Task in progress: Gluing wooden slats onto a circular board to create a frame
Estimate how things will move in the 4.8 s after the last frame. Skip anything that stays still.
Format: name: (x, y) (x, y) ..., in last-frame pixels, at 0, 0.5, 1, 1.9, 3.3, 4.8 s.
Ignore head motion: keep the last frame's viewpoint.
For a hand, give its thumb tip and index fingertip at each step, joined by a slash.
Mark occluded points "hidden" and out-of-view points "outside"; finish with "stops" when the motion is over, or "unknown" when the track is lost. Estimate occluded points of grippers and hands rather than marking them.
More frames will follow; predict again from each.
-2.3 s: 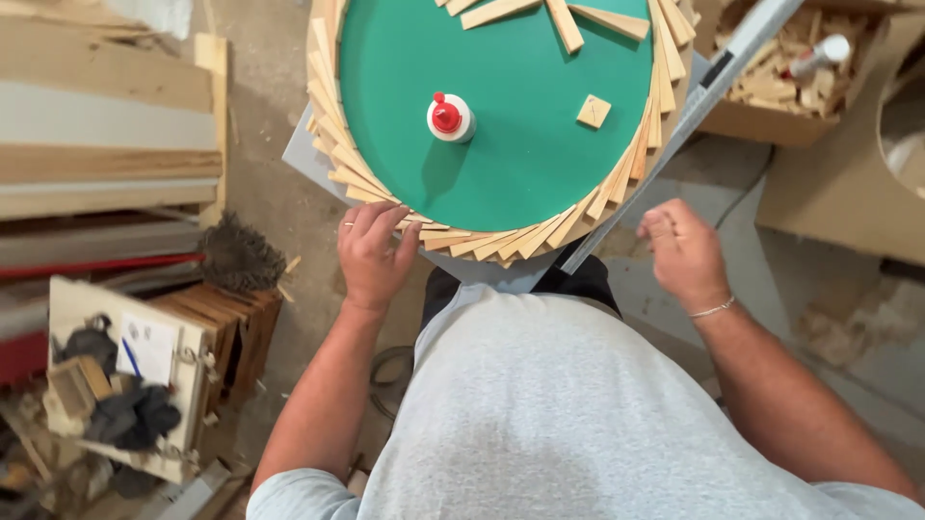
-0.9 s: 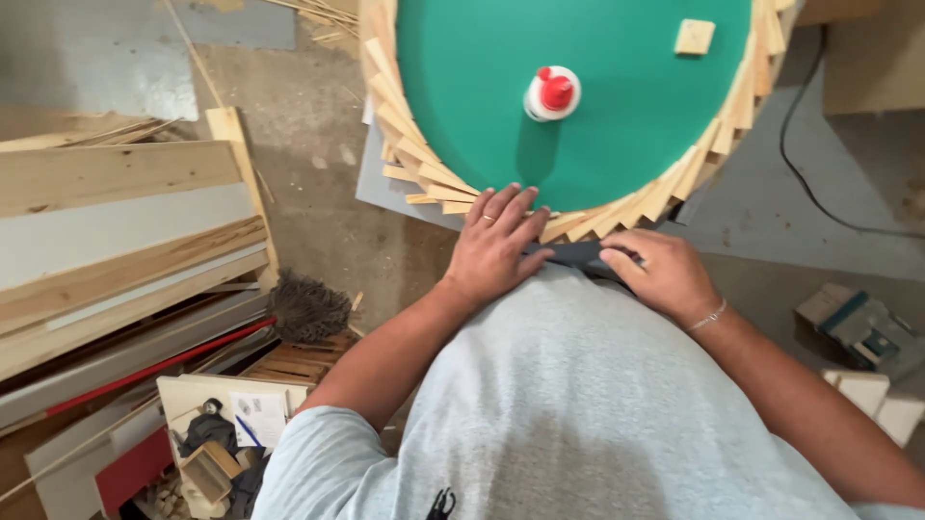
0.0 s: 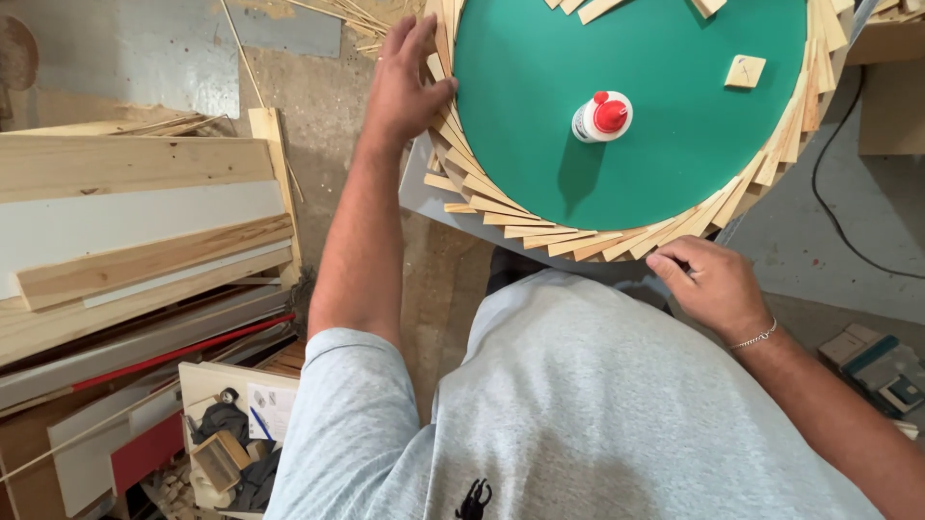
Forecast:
left hand: (453, 83)/(428, 12) (453, 88)/(421, 15) (443, 125)/(426, 133) (451, 127)/(440, 140) (458, 156)/(442, 150) (473, 172)/(440, 142)
right hand: (655, 258)/(657, 263) (655, 261)/(656, 267) (647, 256)/(649, 263) (574, 188)/(578, 188) (540, 205)/(534, 188) (500, 184)/(521, 180)

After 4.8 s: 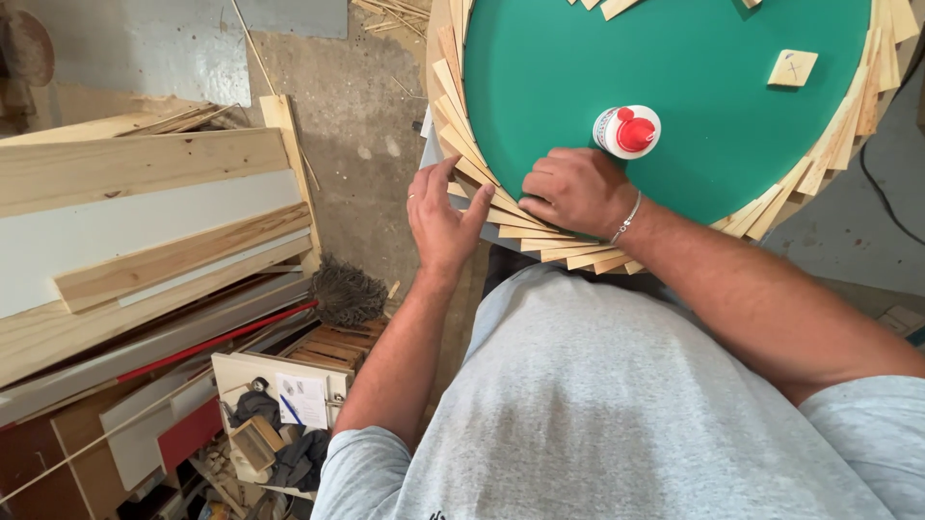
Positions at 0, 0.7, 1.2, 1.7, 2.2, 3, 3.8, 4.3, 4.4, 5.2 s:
left hand: (493, 188)/(457, 158) (496, 187)/(455, 158) (499, 192)/(453, 159) (494, 236)/(472, 223) (537, 254)/(515, 235) (511, 248)/(492, 231) (512, 221)/(486, 205) (482, 210)/(438, 190) (484, 197)/(440, 179) (515, 208)/(468, 184)
right hand: (521, 199)/(543, 195) (523, 196)/(543, 196) (531, 212)/(565, 217) (799, 247)/(791, 207) (610, 283)/(615, 263) (557, 238)/(561, 225) (566, 230)/(571, 232) (564, 227)/(557, 220) (561, 227)/(556, 219) (560, 230)/(562, 226)

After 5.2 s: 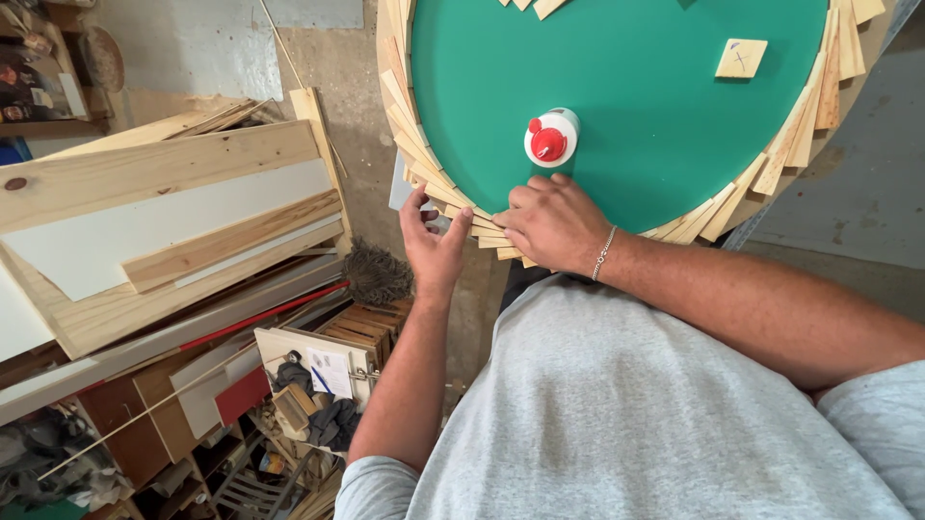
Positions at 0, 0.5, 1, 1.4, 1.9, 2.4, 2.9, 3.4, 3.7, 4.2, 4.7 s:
left hand: (467, 211)/(424, 188) (453, 202)/(425, 185) (457, 204)/(424, 185) (455, 203)/(424, 184) (449, 206)/(422, 185) (447, 206)/(421, 186) (451, 204)/(433, 202) (455, 209)/(435, 203) stops
right hand: (506, 234)/(510, 229) (492, 223)/(486, 217) (491, 221)/(482, 214) (501, 213)/(507, 214) (495, 222)/(503, 212) (497, 220)/(511, 216) (504, 227)/(515, 223) (493, 214)/(483, 211) (493, 215)/(480, 215) (489, 199)/(453, 185) (488, 197)/(452, 191)

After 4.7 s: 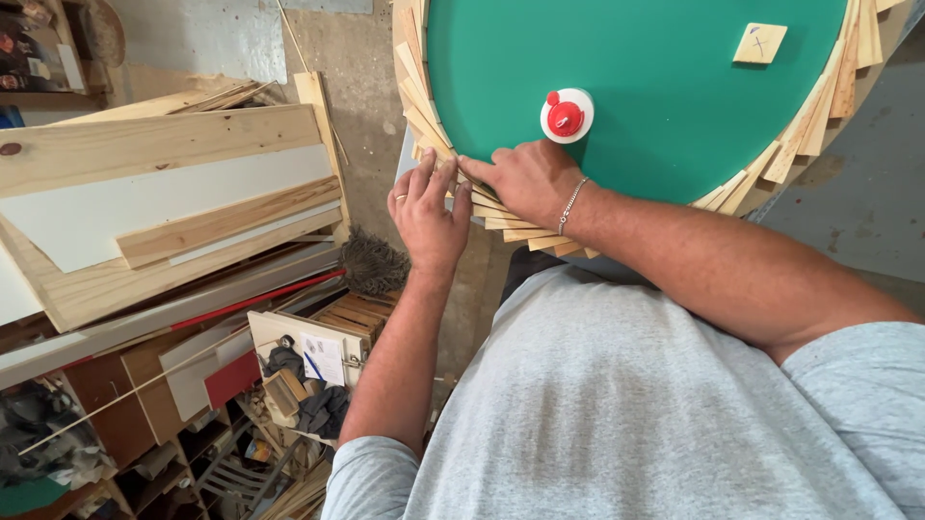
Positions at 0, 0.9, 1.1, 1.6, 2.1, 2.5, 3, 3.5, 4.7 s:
left hand: (468, 185)/(454, 161) (469, 184)/(456, 165) (469, 184)/(455, 163) (446, 176)/(427, 168) (461, 184)/(437, 162) (461, 184)/(436, 162) (465, 186)/(434, 161) (472, 189)/(445, 172) (463, 197)/(454, 187)
right hand: (500, 172)/(463, 164) (508, 191)/(507, 197) (512, 188)/(511, 190) (504, 199)/(508, 190) (504, 202)/(510, 195) (503, 201)/(511, 197) (505, 192)/(496, 189) (511, 192)/(499, 186) (523, 218)/(534, 214)

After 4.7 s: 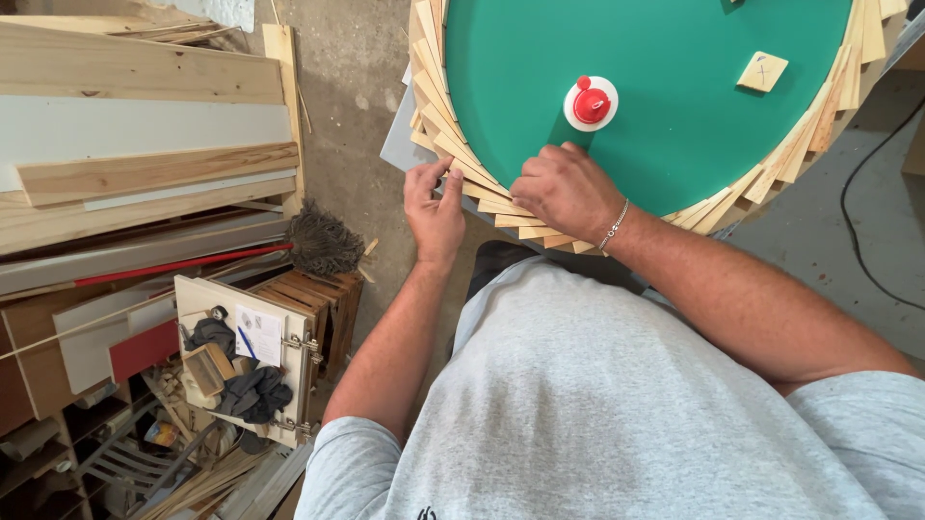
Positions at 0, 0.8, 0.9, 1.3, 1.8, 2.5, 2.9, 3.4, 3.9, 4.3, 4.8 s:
left hand: (457, 170)/(450, 158) (505, 214)/(496, 190) (501, 214)/(496, 190) (479, 197)/(462, 182) (471, 189)/(460, 178) (473, 192)/(455, 175) (474, 191)/(458, 176) (474, 191)/(460, 178) (499, 212)/(489, 196) (502, 208)/(484, 171) (504, 208)/(483, 172)
right hand: (515, 201)/(527, 198) (534, 205)/(540, 201) (534, 207)/(540, 201) (532, 209)/(542, 201) (527, 206)/(541, 199) (528, 203)/(543, 197) (529, 208)/(541, 202) (531, 208)/(541, 202) (545, 208)/(550, 205) (563, 215)/(567, 211) (570, 221)/(578, 217)

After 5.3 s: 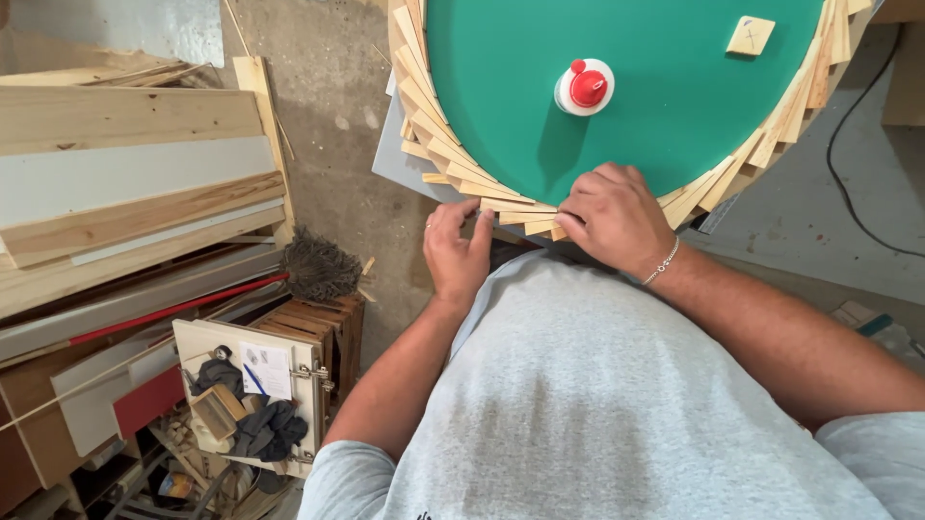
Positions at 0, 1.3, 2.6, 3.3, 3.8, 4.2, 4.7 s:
tapered pale wooden slat: (517, 207) (514, 205) (500, 208) (489, 196) (489, 197) (488, 191) (489, 186)
left hand: (490, 212)/(481, 203) (485, 209)/(478, 200) (465, 217)/(463, 203) (456, 201)/(453, 187) (456, 203)/(454, 188) (465, 201)/(455, 183) (467, 193)/(459, 180)
right hand: (558, 216)/(571, 217) (560, 215)/(563, 214) (552, 223)/(550, 219) (543, 219)/(541, 211) (542, 219)/(540, 211) (531, 212)/(535, 201) (530, 200)/(541, 203)

